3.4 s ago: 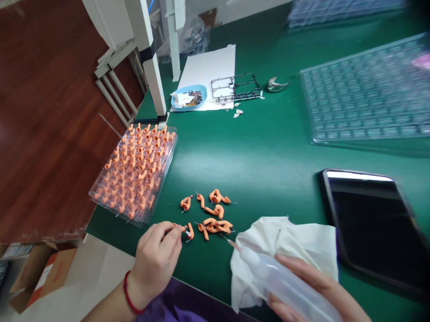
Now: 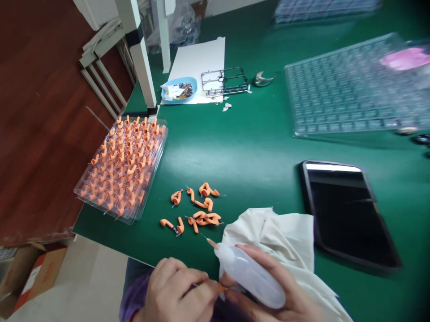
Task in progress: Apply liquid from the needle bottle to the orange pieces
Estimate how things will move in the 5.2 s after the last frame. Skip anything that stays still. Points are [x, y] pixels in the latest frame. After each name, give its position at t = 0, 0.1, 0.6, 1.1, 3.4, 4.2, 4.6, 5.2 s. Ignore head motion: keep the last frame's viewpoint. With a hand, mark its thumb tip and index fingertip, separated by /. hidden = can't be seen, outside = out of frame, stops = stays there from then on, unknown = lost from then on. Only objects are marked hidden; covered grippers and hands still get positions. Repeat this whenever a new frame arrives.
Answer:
translucent needle bottle: hidden hidden hidden [262, 270] hidden hidden hidden [211, 252]
bent orange piece: [220, 289] [220, 289] [233, 319] [212, 281] hidden hidden hidden hidden
bent orange piece: [167, 223] [167, 223] [167, 223] [167, 223] [166, 225] [185, 249] [188, 252] [190, 257]
left hand: [209, 287]/[218, 284] [210, 288]/[218, 286] [225, 316]/[229, 312] [204, 281]/[214, 282] [163, 221]/[171, 219] [178, 251]/[187, 248] [181, 251]/[189, 251] [185, 257]/[192, 257]

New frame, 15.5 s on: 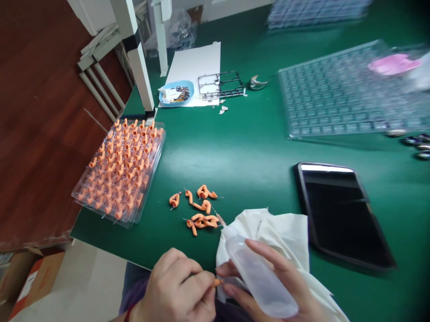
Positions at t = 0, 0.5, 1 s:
bent orange piece: [216, 283] [223, 292] [235, 316]
left hand: [205, 278]/[216, 281] [212, 288]/[222, 289] [227, 306]/[230, 311]

